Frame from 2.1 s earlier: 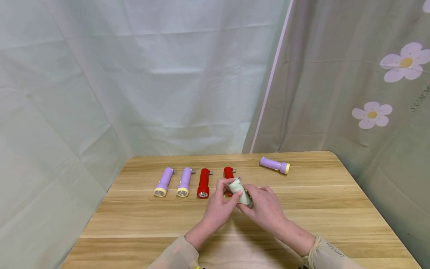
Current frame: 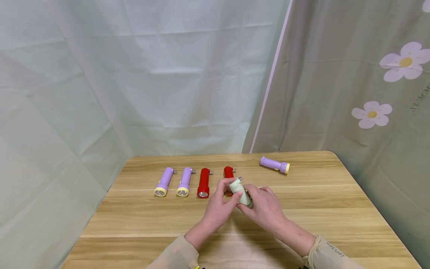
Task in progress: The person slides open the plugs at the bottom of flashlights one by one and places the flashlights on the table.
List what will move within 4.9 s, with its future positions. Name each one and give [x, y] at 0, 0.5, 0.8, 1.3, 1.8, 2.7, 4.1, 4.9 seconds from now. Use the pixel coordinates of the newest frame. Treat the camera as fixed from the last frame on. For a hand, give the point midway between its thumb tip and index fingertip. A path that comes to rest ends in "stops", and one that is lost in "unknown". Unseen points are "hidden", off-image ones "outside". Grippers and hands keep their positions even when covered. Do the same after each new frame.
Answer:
pale green flashlight: [241, 193] [240, 193] [241, 193] [241, 193] [240, 193] [240, 193] [254, 182] [256, 173]
left hand: [232, 187] [232, 187] [232, 187] [232, 186] [232, 186] [233, 186] [229, 189] [227, 202]
right hand: [232, 199] [232, 199] [232, 199] [232, 199] [232, 199] [233, 198] [247, 187] [248, 176]

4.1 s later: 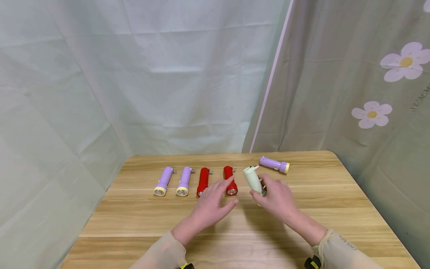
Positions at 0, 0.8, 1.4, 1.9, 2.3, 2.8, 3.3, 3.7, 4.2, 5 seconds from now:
pale green flashlight: [254, 182] [256, 173] [255, 177] [255, 180] stops
left hand: [229, 189] [227, 201] [229, 207] [230, 210] [231, 212] [231, 213] [232, 213] [232, 213] [238, 213] [256, 208]
right hand: [247, 187] [248, 176] [247, 179] [247, 182] [247, 182] [247, 182] [248, 180] [252, 176] [265, 172] [275, 166]

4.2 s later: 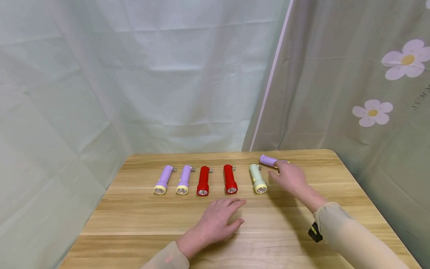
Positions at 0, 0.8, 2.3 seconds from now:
left hand: [237, 211] [256, 206] unknown
right hand: [265, 170] [275, 165] unknown

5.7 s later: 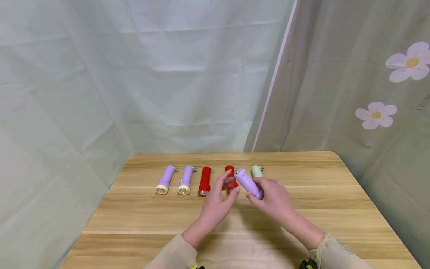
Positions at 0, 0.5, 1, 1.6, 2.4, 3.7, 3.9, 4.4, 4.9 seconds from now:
purple flashlight: [250, 185] [246, 185] [243, 186] [242, 186] [239, 188] stops
right hand: [242, 189] [239, 189] [237, 190] [236, 190] [234, 191] stops

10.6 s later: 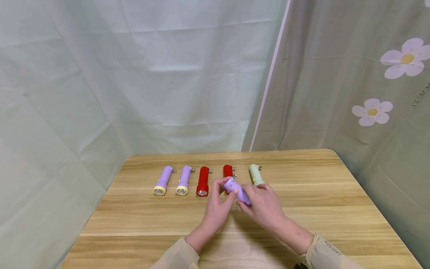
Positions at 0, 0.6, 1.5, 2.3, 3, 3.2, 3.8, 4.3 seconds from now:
purple flashlight: [239, 191] [238, 191] [239, 191] [239, 191] [248, 182] [250, 180] [263, 173] [277, 168]
left hand: [226, 185] [226, 185] [227, 185] [228, 184] [230, 178] [229, 179] [224, 189] [225, 200]
right hand: [233, 197] [232, 197] [233, 198] [234, 195] [242, 186] [244, 184] [256, 178] [269, 172]

